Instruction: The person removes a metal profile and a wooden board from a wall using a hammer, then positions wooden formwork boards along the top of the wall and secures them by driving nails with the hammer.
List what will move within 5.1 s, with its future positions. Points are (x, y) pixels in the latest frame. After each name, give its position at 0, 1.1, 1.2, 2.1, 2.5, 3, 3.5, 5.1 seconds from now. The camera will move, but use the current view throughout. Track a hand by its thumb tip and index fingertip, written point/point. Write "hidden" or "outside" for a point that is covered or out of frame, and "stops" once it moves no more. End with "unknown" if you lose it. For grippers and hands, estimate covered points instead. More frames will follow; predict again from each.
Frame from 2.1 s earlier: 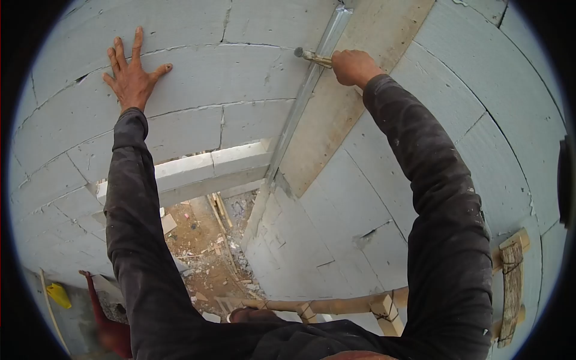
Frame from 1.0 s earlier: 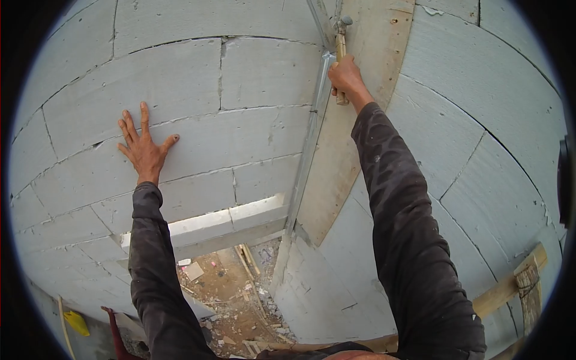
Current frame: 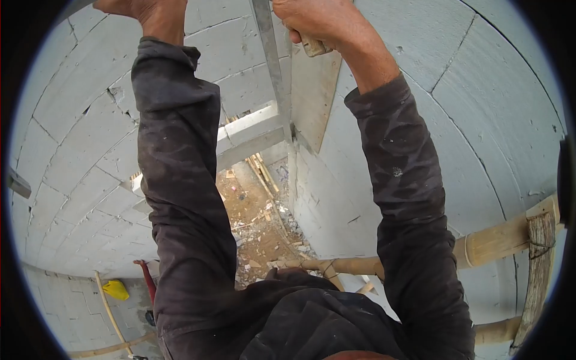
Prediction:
claw hammer with wooden handle: (304, 27) (316, 60) (313, 61) (348, 30) (318, 47) (293, 5) (290, 7) outside
long silver metal profile: (268, 40) (180, 246) (182, 254) (184, 281) (184, 274) (121, 251) stops
right hand: outside (304, 54)/(302, 55) (302, 57)/(300, 57) (343, 46)/(342, 53) (315, 60)/(319, 71) (289, 14)/(300, 20) (307, 15)/(308, 9) outside

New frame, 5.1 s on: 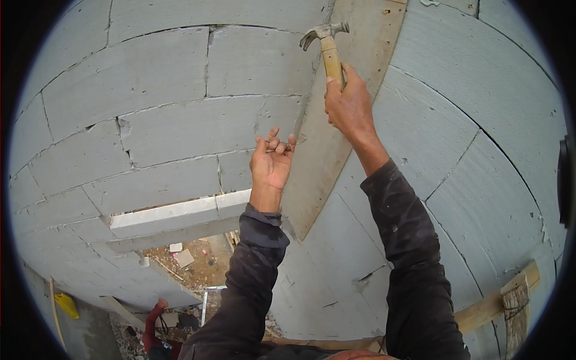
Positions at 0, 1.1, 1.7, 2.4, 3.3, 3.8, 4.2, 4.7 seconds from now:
claw hammer with wooden handle: (332, 65) (331, 14) (361, 112) (323, 173) (339, 102) (345, 147) (354, 130) (342, 112)
left hand: (254, 135)/(274, 126) (188, 102)/(176, 86) (171, 118)/(167, 102) (179, 119)/(173, 100) (179, 119)/(173, 100) (177, 120)/(173, 100) (174, 103)/(170, 83) (174, 107)/(173, 86)
right hand: (330, 76)/(338, 68) (353, 12)/(359, 6) (336, 104)/(351, 84) (304, 185)/(306, 180) (335, 81)/(329, 84) (316, 143)/(315, 151) (342, 105)/(334, 110) (335, 86)/(326, 92)

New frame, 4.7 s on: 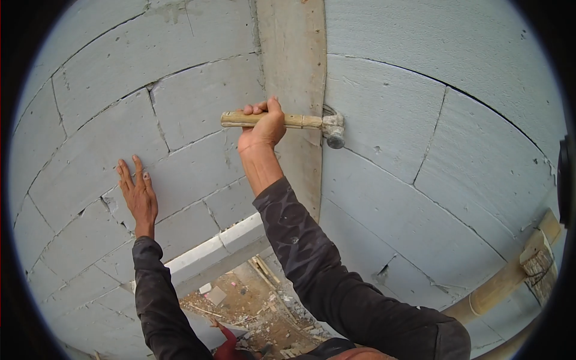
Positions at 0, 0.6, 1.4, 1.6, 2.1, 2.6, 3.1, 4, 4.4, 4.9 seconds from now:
claw hammer with wooden handle: (295, 121) (288, 98) (290, 40) (293, 46) (342, 145) (304, 196) (306, 204) (311, 241) (317, 261) (315, 257)
long plywood board: (293, 81) (293, 81) (293, 81) (283, 80) (297, 106) (299, 122) (292, 138) (223, 195) (198, 270) (201, 281)
right hand: (278, 98)/(271, 108) (267, 73)/(261, 81) (263, 31)/(256, 40) (263, 38)/(264, 50) (306, 145)/(311, 158) (286, 186)/(286, 192) (285, 203)/(283, 210) (292, 246)/(295, 252) (301, 267)/(304, 270) (300, 264)/(303, 266)

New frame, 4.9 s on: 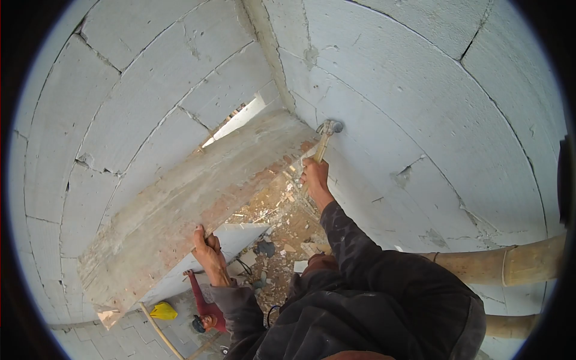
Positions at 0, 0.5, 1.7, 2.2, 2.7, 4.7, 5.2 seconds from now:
claw hammer with wooden handle: (321, 148) (320, 140) (229, 193) (231, 207) (132, 115) hidden hidden
long plywood board: (189, 202) (186, 262) (265, 237) (252, 236) hidden hidden hidden
left hand: (201, 225)/(206, 238) (245, 254)/(251, 258) (275, 261)/(267, 258) (280, 227)/(277, 223) (327, 182)/(327, 175) unknown
right hand: (304, 157)/(308, 160) (301, 147)/(303, 151) (234, 214)/(232, 194) (237, 219)/(234, 201) (107, 183)/(111, 171) unknown

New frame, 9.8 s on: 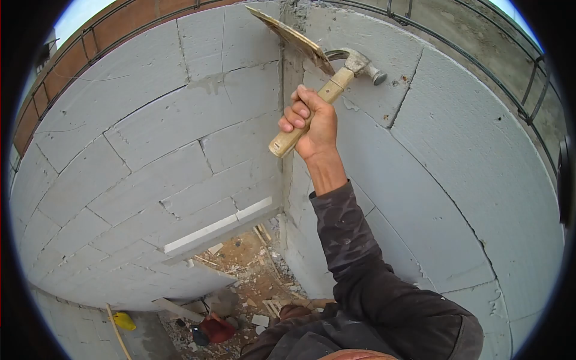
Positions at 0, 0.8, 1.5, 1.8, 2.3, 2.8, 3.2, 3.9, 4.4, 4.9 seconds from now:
claw hammer with wooden handle: (330, 92) (424, 179) (403, 258) (399, 261) (399, 259) (387, 269) (366, 266) (386, 268) (385, 255) (395, 258)
nail with thin tie wire: hidden (346, 240) (363, 247) (365, 260) (362, 268) (349, 261) (351, 264) (353, 268) stops
left hand: (240, 308)/(238, 308) (401, 297)/(404, 283) (348, 222)/(369, 220) (356, 239)/(370, 235) (354, 270)/(355, 265) (340, 262)/(341, 258) (347, 261)/(349, 256) (344, 264)/(349, 271) (346, 273)/(349, 274) (347, 270)/(341, 275)
right hand: (297, 85)/(299, 93) (375, 182)/(367, 190) (383, 263)/(377, 256) (377, 270)/(368, 263) (374, 272)/(371, 265) (367, 273)/(371, 262) (360, 273)/(362, 267) (370, 283)/(365, 285) (370, 261)/(369, 264) (375, 260)/(373, 262)

